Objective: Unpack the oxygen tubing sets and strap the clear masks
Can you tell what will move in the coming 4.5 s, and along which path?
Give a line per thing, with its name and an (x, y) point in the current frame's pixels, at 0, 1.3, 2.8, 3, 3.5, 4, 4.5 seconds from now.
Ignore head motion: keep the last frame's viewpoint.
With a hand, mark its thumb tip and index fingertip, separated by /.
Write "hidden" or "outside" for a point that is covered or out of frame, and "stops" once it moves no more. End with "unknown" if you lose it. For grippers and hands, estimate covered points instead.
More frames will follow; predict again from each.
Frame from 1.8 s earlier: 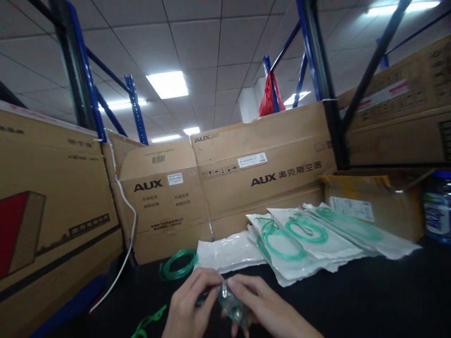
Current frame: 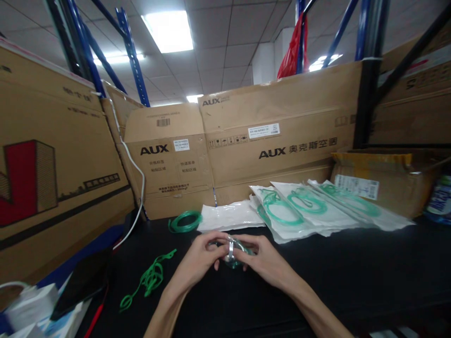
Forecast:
clear oxygen mask: (236, 252) (242, 249) (240, 251) (237, 255) (236, 254) (236, 250) (227, 229)
metal nose clip: (231, 250) (236, 239) (228, 249) (224, 249) (195, 281) hidden hidden
left hand: (232, 247)/(233, 242) (236, 242)/(236, 248) (231, 257)/(231, 243) (225, 257)/(225, 246) (197, 290)/(203, 263) (194, 282)/(197, 271) (201, 254)/(203, 245)
right hand: (229, 250)/(222, 239) (239, 239)/(229, 243) (234, 259)/(230, 254) (234, 261)/(231, 255) (232, 261)/(230, 255) (231, 258)/(229, 248) (229, 236)/(223, 223)

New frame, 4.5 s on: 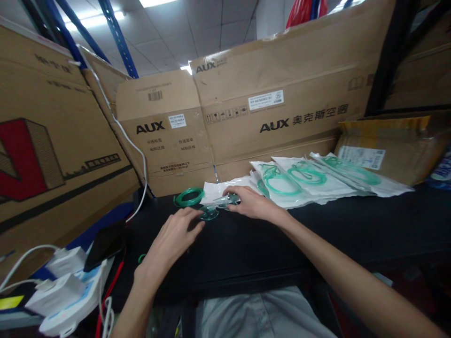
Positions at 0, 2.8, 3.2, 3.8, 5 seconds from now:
clear oxygen mask: (225, 200) (208, 210) stops
white and clear pouch: (360, 176) (360, 176) (360, 176) (360, 176) (233, 184)
coil of green oxygen tubing: (360, 175) (360, 175) (360, 175) (360, 175) (234, 183)
left hand: (203, 222)/(204, 215) (259, 214)/(258, 213) (266, 217)/(269, 216) (282, 225)/(284, 227) (234, 185)/(237, 179)

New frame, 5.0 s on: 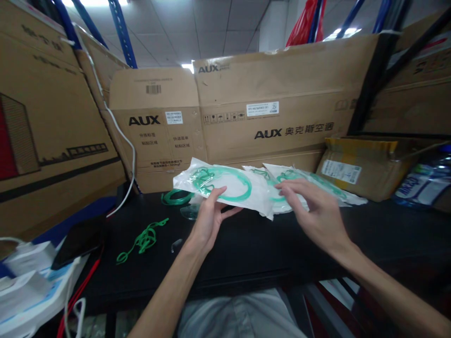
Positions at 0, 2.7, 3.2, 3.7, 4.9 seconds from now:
coil of green oxygen tubing: (227, 185) (312, 182) (309, 185) (308, 189) (249, 243)
clear oxygen mask: (206, 180) (291, 187) (292, 188) (291, 187) (234, 229)
green elastic strap: (200, 178) (280, 198) (279, 201) (280, 205) (223, 244)
left hand: (226, 187)/(229, 182) (209, 188)/(207, 183) (225, 194)/(219, 189) unknown
right hand: (281, 192)/(275, 194) (343, 188)/(345, 194) (336, 190)/(340, 199) (336, 194)/(340, 202) (254, 221)/(250, 219)

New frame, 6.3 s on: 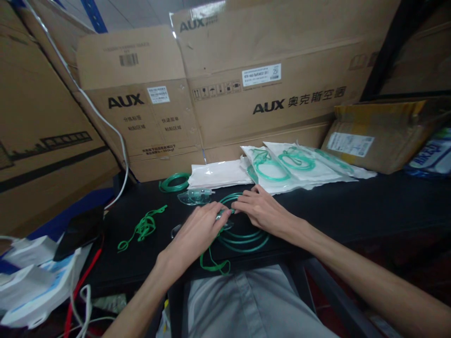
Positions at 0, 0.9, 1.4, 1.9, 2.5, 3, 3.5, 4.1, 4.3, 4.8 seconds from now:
coil of green oxygen tubing: (243, 223) (242, 224) (254, 238) (256, 235) (258, 233) (261, 242) (274, 246) (170, 157) (168, 165) (174, 179)
clear oxygen mask: (220, 221) (203, 219) (194, 217) stops
green elastic strap: (214, 262) (190, 248) (177, 241) stops
left hand: (229, 213)/(229, 216) (228, 204)/(228, 201) (254, 208)/(256, 204) (247, 206)/(251, 201) (251, 208)/(244, 208) (253, 214)/(247, 207) (254, 213)/(254, 207) (151, 158)/(151, 153) (150, 165)/(149, 163) (162, 175)/(158, 180)
right hand: (243, 207)/(235, 212) (260, 252)/(253, 237) (271, 220)/(271, 222) (272, 216)/(274, 218) (278, 227)/(282, 234) (276, 225)/(282, 232) (274, 209)/(275, 212) (273, 191)/(270, 183) (270, 198)/(268, 189) (260, 199)/(257, 195)

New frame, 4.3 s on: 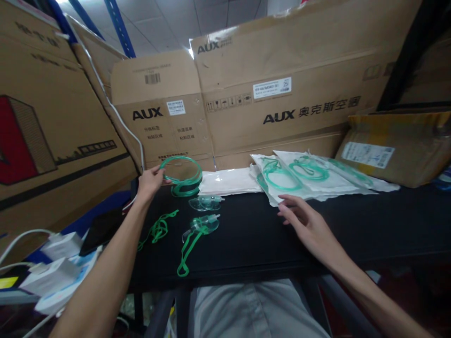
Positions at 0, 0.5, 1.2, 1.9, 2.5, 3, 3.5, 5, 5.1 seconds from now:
coil of green oxygen tubing: (181, 171) (186, 185) stops
clear oxygen mask: (205, 223) (205, 223) (214, 223) (218, 204) (224, 204) (223, 206) (225, 203) (238, 193) (234, 196)
green elastic strap: (189, 249) (189, 249) (201, 256) (215, 240) (211, 234) (215, 234) (216, 231) (214, 245) (211, 249)
left hand: (165, 171)/(164, 169) (175, 181)/(171, 185) (197, 213)/(197, 216) (201, 212)/(202, 218) (224, 213)/(220, 215) (215, 213)/(211, 213) (219, 215)/(215, 219) (231, 220)/(227, 226) (228, 217)/(224, 224)
right hand: (281, 207)/(279, 199) (271, 209)/(267, 204) (212, 227)/(216, 217) (220, 211)/(219, 199) (223, 204)/(221, 195) (223, 204)/(222, 200) (225, 202)/(224, 197) (231, 196)/(233, 187) (228, 199)/(230, 189)

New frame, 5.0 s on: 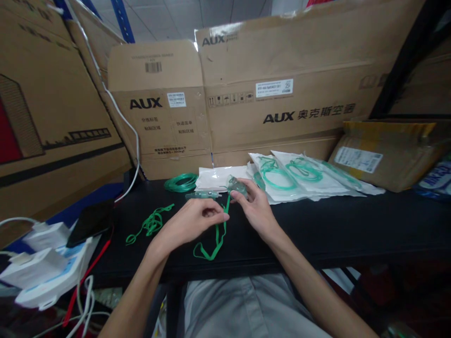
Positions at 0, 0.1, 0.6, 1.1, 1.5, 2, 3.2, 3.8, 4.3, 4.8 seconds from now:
clear oxygen mask: (237, 188) (234, 191) (225, 196) (232, 190) (231, 190) (228, 193) hidden (226, 195) (227, 198) (224, 201)
green elastic strap: (214, 237) (211, 241) (208, 233) (209, 244) (202, 196) (156, 216) (144, 224) stops
left hand: (230, 215)/(224, 221) (226, 212)/(222, 219) (214, 198)/(211, 203) (223, 211)/(219, 217) (192, 179)/(191, 181) (153, 201)/(148, 205) (283, 223)/(276, 217) (219, 188)/(226, 195) (222, 194)/(227, 195) (220, 200)/(225, 198)
right hand: (230, 192)/(232, 183) (228, 194)/(229, 185) (221, 203)/(220, 191) (227, 196)/(229, 185) (225, 197)/(227, 186) (222, 200)/(222, 189) unknown

